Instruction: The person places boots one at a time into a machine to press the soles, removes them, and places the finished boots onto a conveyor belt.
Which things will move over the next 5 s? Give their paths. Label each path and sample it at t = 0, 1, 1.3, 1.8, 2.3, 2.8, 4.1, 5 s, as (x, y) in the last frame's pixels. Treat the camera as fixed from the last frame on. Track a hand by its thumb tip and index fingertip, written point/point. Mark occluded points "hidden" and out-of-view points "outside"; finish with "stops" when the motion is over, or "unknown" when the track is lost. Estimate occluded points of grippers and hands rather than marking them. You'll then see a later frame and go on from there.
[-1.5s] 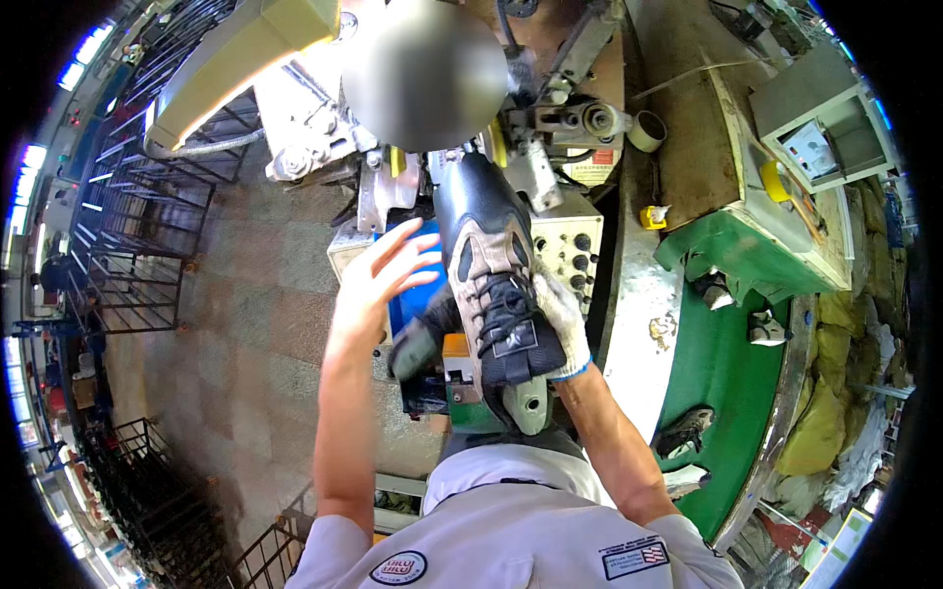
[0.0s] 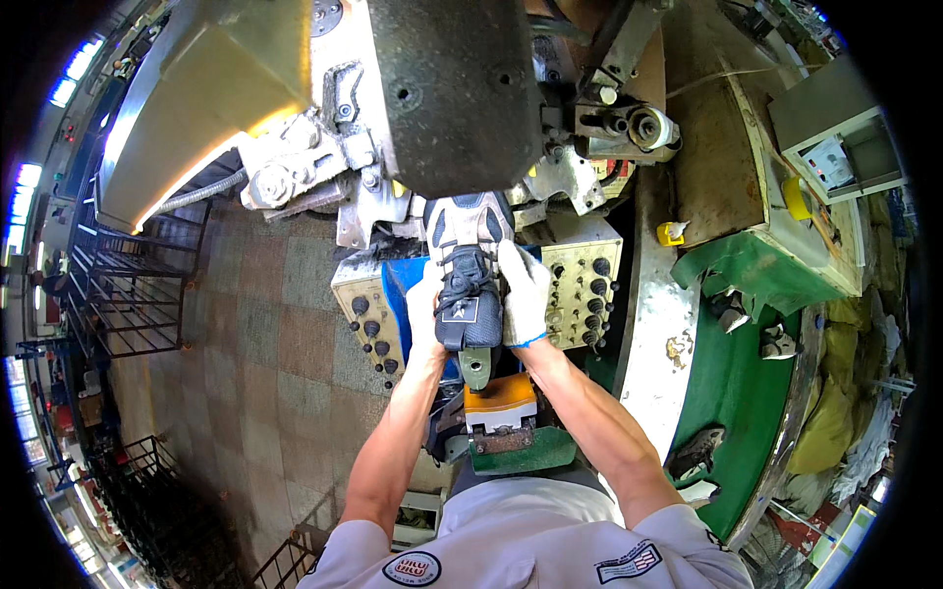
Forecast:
grey and black boot: (445, 427) (454, 437) (385, 452) (710, 461) (788, 434) (788, 434) hidden hidden
grey and black boot: (470, 280) (466, 320) (466, 320) (466, 320) (475, 301) (405, 316) (449, 420) (449, 420)
grey and black boot: (729, 312) (729, 312) (729, 312) (729, 312) (729, 312) (720, 351) (477, 278) (481, 280)
left hand: (444, 276)/(463, 263) (476, 401)/(474, 387) (422, 475)/(364, 426) (678, 394)/(669, 386) (453, 323)/(391, 297) (387, 389)/(369, 346) (436, 263)/(457, 260) (442, 268)/(466, 258)
right hand: (506, 244)/(490, 241) (620, 353)/(615, 332) (551, 446)/(551, 382) (715, 430)/(699, 375) (721, 385)/(727, 396) (721, 366)/(705, 356) (519, 245)/(494, 247) (518, 238)/(496, 250)

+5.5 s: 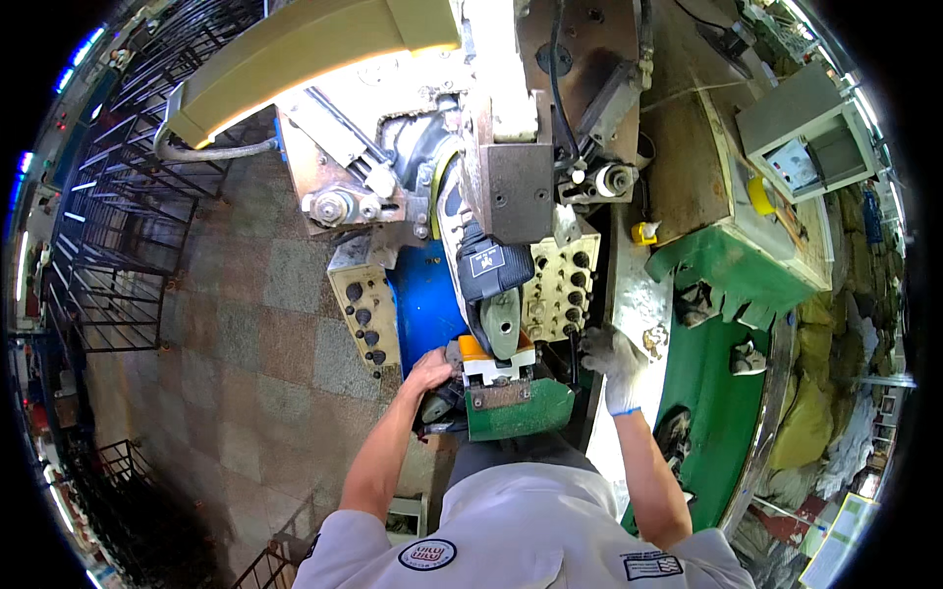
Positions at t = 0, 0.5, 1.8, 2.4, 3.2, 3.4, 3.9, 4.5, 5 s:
grey and black boot: (439, 398) (390, 407) (681, 456) stops
grey and black boot: (488, 262) (488, 262) (488, 262) (488, 262) (488, 262) (488, 262) (488, 262) (488, 262) (430, 422)
grey and black boot: (747, 358) (747, 358) (750, 375) (681, 357) (507, 247) (499, 239) (498, 239) (498, 266) (509, 284)
left hand: (457, 364)/(450, 353) (401, 420)/(353, 377) (383, 276)/(354, 264) (579, 307)/(572, 285) (429, 247)/(410, 223) (442, 245)/(445, 239) (443, 239)/(470, 243) (429, 249)/(468, 247) (451, 408)/(442, 387)
right hand: (620, 327)/(605, 318) (606, 366)/(591, 341) (737, 367)/(732, 387) (666, 373)/(654, 356) (521, 247)/(502, 229) (515, 236)/(495, 222) (515, 235)/(495, 237) (530, 228)/(507, 232) (632, 338)/(621, 327)

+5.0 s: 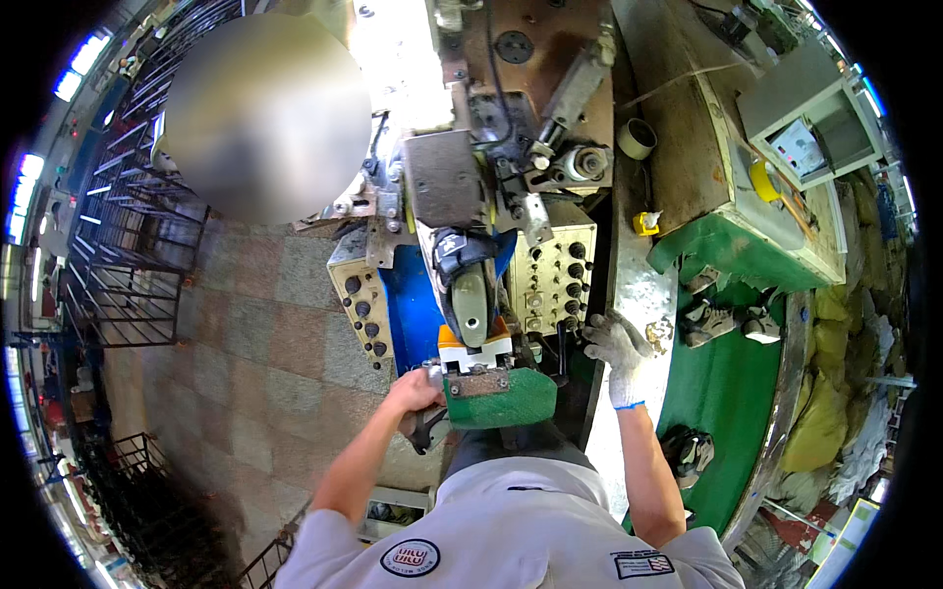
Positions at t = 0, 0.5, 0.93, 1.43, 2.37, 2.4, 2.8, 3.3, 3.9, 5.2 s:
grey and black boot: (424, 412) (542, 347) (606, 386) (682, 464) stops
grey and black boot: (466, 268) (466, 268) (396, 252) (335, 240) (395, 332) (397, 335) (422, 371) (422, 371) (422, 371) (369, 400)
grey and black boot: (709, 322) (709, 322) (709, 322) (709, 322) (518, 301) (508, 298) (455, 256) (449, 252) (452, 252) (437, 350)
left hand: (444, 398)/(436, 378) (583, 447)/(547, 376) (667, 367)/(659, 345) (385, 262)/(351, 258) (493, 258)/(490, 248) (470, 258)/(467, 248) (404, 231)/(392, 211) (407, 231)/(441, 244) (413, 229)/(437, 248) (372, 383)/(327, 342)
right hand: (619, 324)/(610, 312) (634, 368)/(602, 300) (712, 392)/(701, 360) (719, 424)/(720, 438) (577, 296)/(559, 276) (558, 289)/(543, 268) (492, 231)/(478, 213) (481, 218)/(462, 212) (481, 221)/(465, 222) (550, 358)/(523, 303)

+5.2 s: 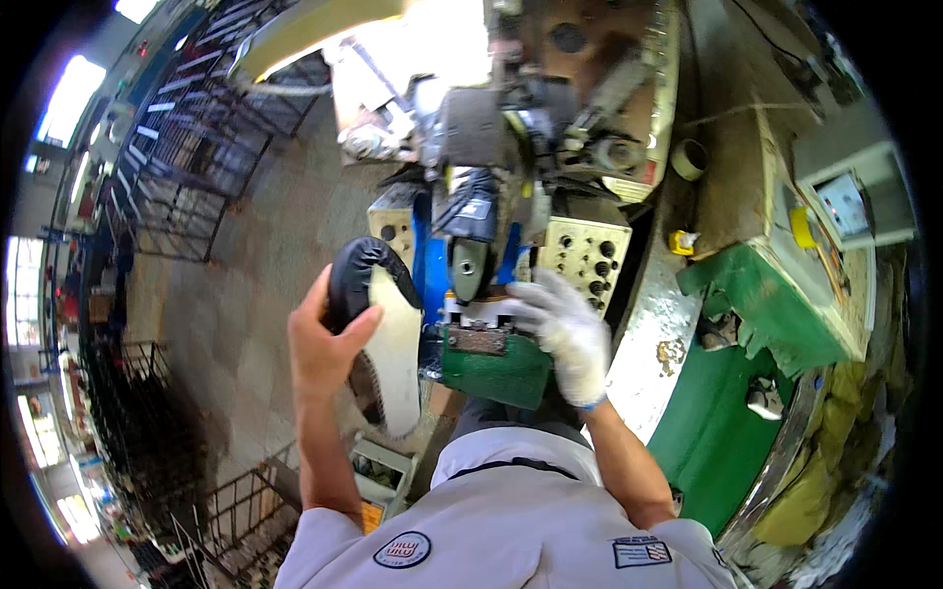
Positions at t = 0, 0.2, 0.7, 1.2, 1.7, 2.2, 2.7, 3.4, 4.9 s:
grey and black boot: (379, 336) (506, 339) (668, 471) stops
grey and black boot: (471, 221) (471, 221) (471, 221) (471, 221) (471, 221) (471, 221) (471, 221) (471, 221) (666, 431)
grey and black boot: (765, 399) (765, 399) (765, 399) (760, 406) (619, 314) (496, 215) (489, 205) (494, 218) (437, 313)
left hand: (383, 309)/(353, 266) (536, 300)/(517, 250) (481, 238)/(455, 196) (330, 285)/(318, 270) (597, 267)/(587, 253) (451, 202)/(439, 179) (454, 191)/(479, 202) (459, 194)/(485, 201) (448, 248)/(430, 217)
right hand: (551, 323)/(541, 274) (591, 301)/(546, 274) (723, 415)/(727, 434) (757, 411)/(755, 401) (643, 312)/(618, 299) (531, 205)/(517, 192) (522, 193)/(508, 187) (533, 188)/(515, 192) (695, 391)/(676, 396)

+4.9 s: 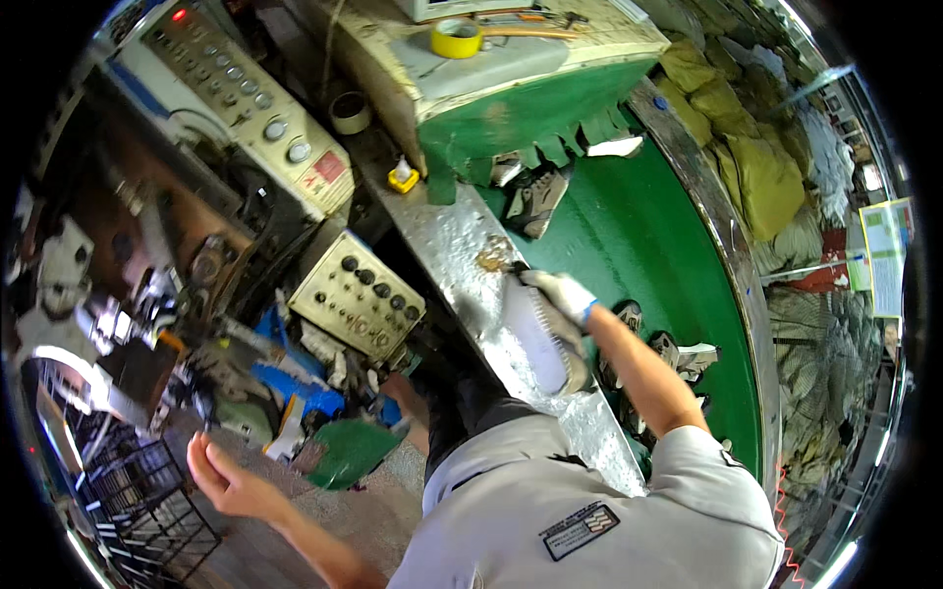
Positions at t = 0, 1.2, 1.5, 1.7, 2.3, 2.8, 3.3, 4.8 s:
grey and black boot: (542, 331) (575, 310) (575, 310) (575, 310) (575, 310) (575, 310) (575, 310) hidden
grey and black boot: (221, 398) (221, 398) (221, 398) (221, 398) hidden hidden (347, 412) (598, 321)
grey and black boot: (538, 199) (300, 381) (255, 371) (247, 370) (257, 359) (250, 364) (274, 352) (208, 396)
left hand: (209, 447)/(191, 439) (225, 392)/(226, 382) (198, 389)/(194, 377) (191, 380)/(187, 368) (224, 379)/(238, 360) (216, 380)/(238, 374) (362, 437)/(324, 423) (220, 400)/(212, 405)
right hand: (527, 276)/(526, 291) (281, 370)/(274, 361) (230, 359)/(229, 349) (221, 345)/(222, 339) (232, 337)/(238, 333) (233, 332)/(237, 342) (368, 317)/(359, 308) (594, 266)/(622, 260)

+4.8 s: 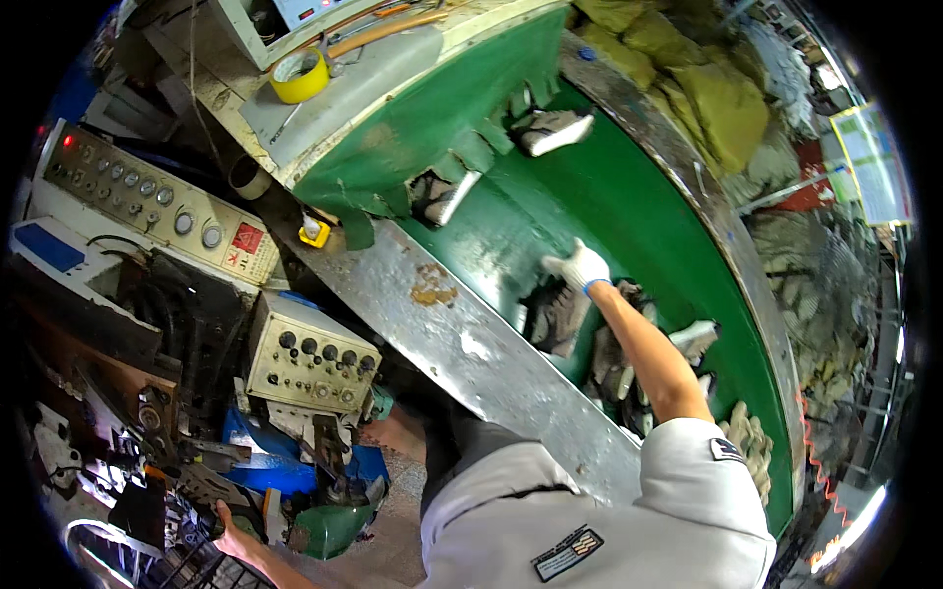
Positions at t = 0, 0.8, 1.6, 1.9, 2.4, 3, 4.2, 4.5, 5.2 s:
grey and black boot: (206, 501) hidden (300, 544) (300, 544) (300, 544) (365, 499) (492, 393) (602, 304) (602, 304)
grey and black boot: (442, 196) (363, 387) (220, 476) (228, 466) (228, 468) (240, 446) hidden hidden hidden
grey and black boot: (553, 133) (553, 133) (553, 133) (553, 133) (553, 133) (553, 133) (553, 133) (553, 133) (533, 197)
left hand: (217, 500)/(215, 503) (245, 482)/(237, 466) (190, 491)/(183, 479) (205, 482)/(214, 459) (205, 478)/(218, 460) (347, 480)/(342, 462) (206, 532)/(191, 535) (219, 499)/(211, 499) (265, 543)/(251, 537)
right hand: (543, 261)/(577, 242) (367, 368)/(346, 383) (204, 457)/(199, 449) (211, 442)/(212, 442) (209, 447)/(212, 446) (263, 422)/(271, 398) (481, 336)/(478, 313) (598, 255)/(628, 253) (557, 239)/(530, 221)

